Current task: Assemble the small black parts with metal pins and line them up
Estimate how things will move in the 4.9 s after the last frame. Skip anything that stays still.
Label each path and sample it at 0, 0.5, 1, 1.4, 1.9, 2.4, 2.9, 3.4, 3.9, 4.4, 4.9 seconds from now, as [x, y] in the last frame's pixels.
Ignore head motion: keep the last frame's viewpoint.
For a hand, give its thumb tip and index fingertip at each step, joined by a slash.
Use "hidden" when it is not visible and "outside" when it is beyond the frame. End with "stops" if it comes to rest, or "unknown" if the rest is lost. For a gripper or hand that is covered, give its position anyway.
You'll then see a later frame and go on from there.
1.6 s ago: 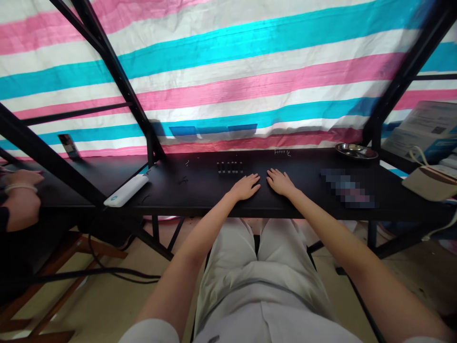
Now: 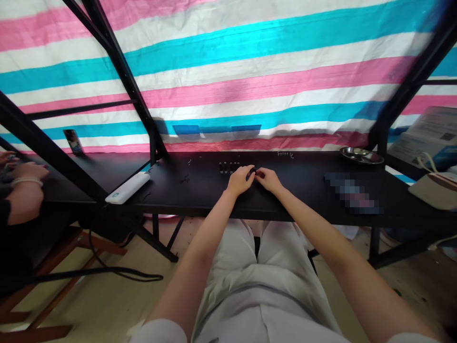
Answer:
small black cylinder with metal pins: [255, 172] [258, 173] [255, 174] [256, 175] [272, 166] [279, 166] stops
left hand: [254, 174]/[254, 167] [251, 169]/[251, 166] [253, 174]/[255, 171] [253, 175]/[256, 174] [255, 174]/[255, 174] [254, 174]/[254, 178] stops
right hand: [255, 176]/[255, 176] [260, 174]/[260, 175] [256, 177]/[255, 176] [255, 178]/[256, 178] [270, 168]/[271, 168] [279, 167]/[280, 168] [278, 168]/[280, 168] [282, 168]/[282, 169] [288, 165]/[286, 164] [283, 168]/[283, 168] [282, 169]/[283, 169]

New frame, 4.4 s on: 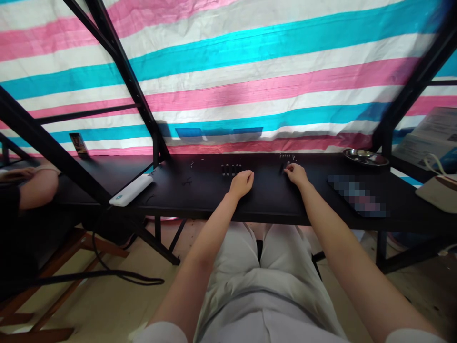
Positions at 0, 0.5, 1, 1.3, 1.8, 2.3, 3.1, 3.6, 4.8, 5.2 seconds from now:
small black cylinder with metal pins: [240, 169] [240, 169] [240, 169] [240, 169] [246, 169] [257, 171] [258, 172] [259, 175] stops
left hand: [253, 175]/[254, 179] [252, 174]/[253, 179] [237, 170]/[236, 160] [242, 173]/[241, 161] [244, 171]/[245, 167] [253, 173]/[255, 169] [254, 173]/[255, 169] [253, 173]/[255, 170] [248, 170]/[250, 167] [256, 179]/[259, 178]
right hand: [285, 170]/[285, 170] [284, 172]/[285, 171] [289, 168]/[289, 167] [292, 168]/[290, 165] [295, 163]/[290, 160] [260, 175]/[258, 172] [262, 174]/[264, 178] [260, 177]/[262, 175] [262, 179]/[263, 179] [259, 181]/[258, 181]

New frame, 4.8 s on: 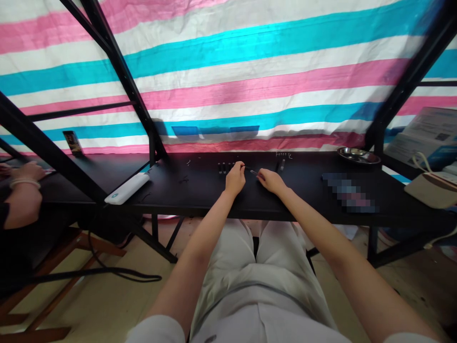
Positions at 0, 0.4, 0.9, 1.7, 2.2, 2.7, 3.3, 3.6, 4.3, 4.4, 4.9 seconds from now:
small black cylinder with metal pins: [256, 174] [254, 176] [271, 168] [277, 169] stops
left hand: [243, 168]/[245, 166] [251, 177]/[255, 176] [250, 176]/[253, 171] [249, 177]/[252, 171] [248, 177]/[252, 171] [248, 177]/[251, 171] [248, 177]/[251, 171] [248, 177]/[251, 171] [238, 170]/[240, 165] [231, 168]/[232, 163] [234, 169]/[232, 158]
right hand: [258, 177]/[258, 177] [255, 179]/[254, 179] [270, 170]/[271, 171] [277, 170]/[279, 171] [283, 172]/[282, 172] [281, 172]/[283, 172] [288, 170]/[286, 173] [286, 169]/[286, 167] [281, 173]/[285, 172] [280, 173]/[286, 171] [290, 167]/[289, 167]

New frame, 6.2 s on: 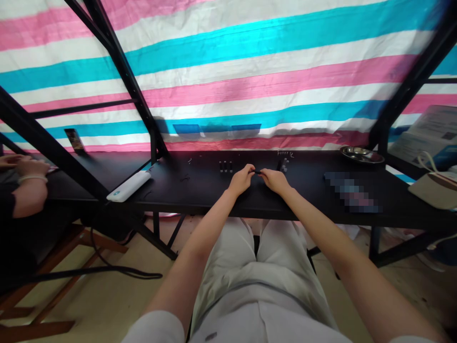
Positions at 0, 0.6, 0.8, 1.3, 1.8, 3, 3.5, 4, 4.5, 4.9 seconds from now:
small black cylinder with metal pins: [257, 172] [256, 171] [256, 172] [255, 173] [257, 174] [261, 173] [277, 171] stops
left hand: [252, 174]/[255, 170] [252, 171]/[253, 171] [252, 171]/[252, 173] [251, 169]/[249, 177] [248, 167]/[246, 173] [250, 171]/[254, 169] [250, 173]/[252, 172] stops
right hand: [260, 175]/[260, 174] [259, 174]/[258, 173] [259, 175]/[259, 174] [258, 175]/[257, 174] [259, 175]/[258, 172] [260, 176]/[262, 178] [277, 171]/[278, 173] [278, 173]/[279, 173] [278, 174]/[280, 173] [286, 174]/[285, 175]

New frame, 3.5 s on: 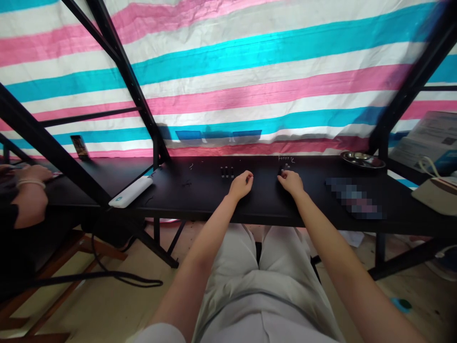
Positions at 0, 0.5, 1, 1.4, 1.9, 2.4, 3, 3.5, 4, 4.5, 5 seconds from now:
small black cylinder with metal pins: [232, 172] [232, 172] [232, 172] [232, 172] [232, 172] [232, 172] [231, 171] [235, 173] [258, 172] [261, 178] [258, 178]
left hand: [252, 179]/[254, 178] [252, 180]/[254, 178] [251, 179]/[253, 178] [251, 180]/[253, 178] [251, 179]/[253, 178] [250, 179]/[252, 178] [235, 177]/[229, 162] [235, 175]/[237, 172] [254, 176]/[256, 172] [256, 178]/[259, 173] [254, 176]/[255, 175]
right hand: [279, 177]/[280, 178] [280, 178]/[280, 179] [280, 179]/[282, 179] [288, 179]/[286, 180] [286, 179]/[288, 179] [284, 179]/[288, 178] [287, 178]/[291, 175] [293, 174]/[294, 172] [262, 179]/[260, 172] [262, 180]/[262, 180] [260, 181]/[261, 181]

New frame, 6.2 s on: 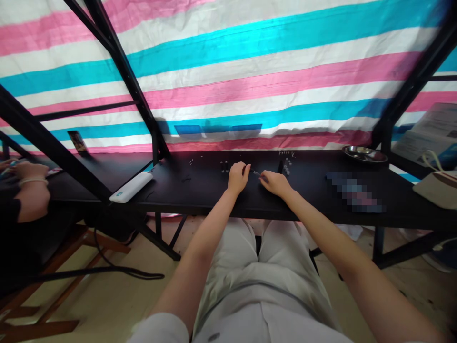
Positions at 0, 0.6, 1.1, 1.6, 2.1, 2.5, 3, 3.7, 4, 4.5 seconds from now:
small black cylinder with metal pins: [259, 175] [260, 176] [259, 176] [263, 176] [284, 175] [281, 175] stops
left hand: [249, 166]/[247, 172] [259, 174]/[257, 177] [259, 174]/[260, 178] [254, 172]/[256, 173] [252, 175]/[254, 172] stops
right hand: [261, 179]/[261, 177] [258, 181]/[259, 182] [259, 180]/[260, 181] [264, 181]/[266, 181] [286, 175]/[287, 177] [281, 175]/[283, 177] [281, 175]/[283, 176] [284, 176]/[289, 176] stops

